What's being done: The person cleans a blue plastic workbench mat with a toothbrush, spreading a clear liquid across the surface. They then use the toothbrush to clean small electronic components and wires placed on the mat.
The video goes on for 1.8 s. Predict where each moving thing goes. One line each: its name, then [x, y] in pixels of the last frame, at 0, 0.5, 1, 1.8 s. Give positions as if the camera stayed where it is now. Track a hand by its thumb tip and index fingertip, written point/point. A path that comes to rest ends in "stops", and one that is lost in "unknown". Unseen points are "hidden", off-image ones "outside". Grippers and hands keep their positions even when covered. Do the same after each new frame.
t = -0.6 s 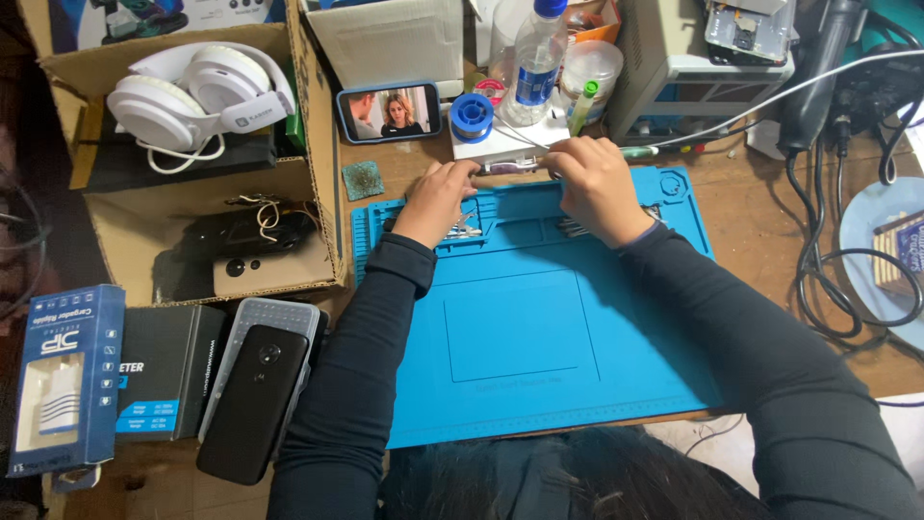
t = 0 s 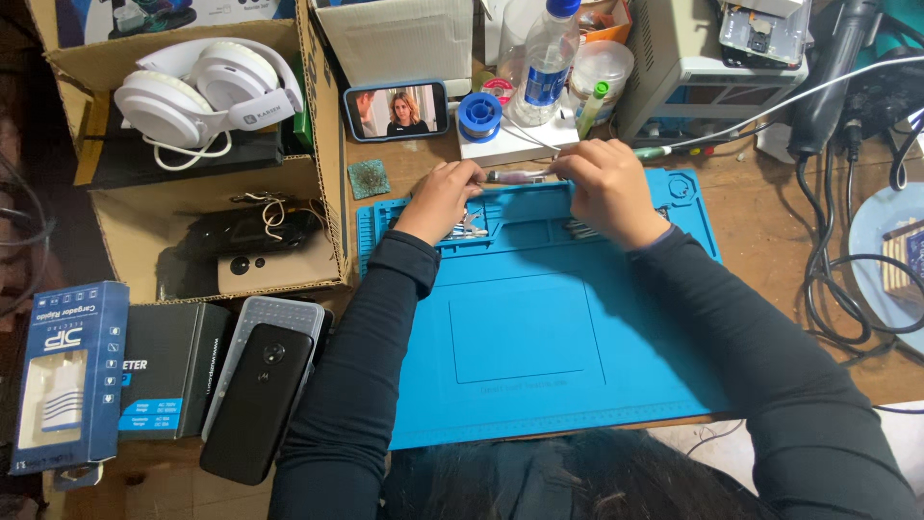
toothbrush with pink head: [580, 165] [564, 188] [588, 184] [588, 205]
right hand: [581, 164]/[555, 176] [559, 191]/[547, 206] [581, 192]/[564, 199] [591, 215]/[564, 213]

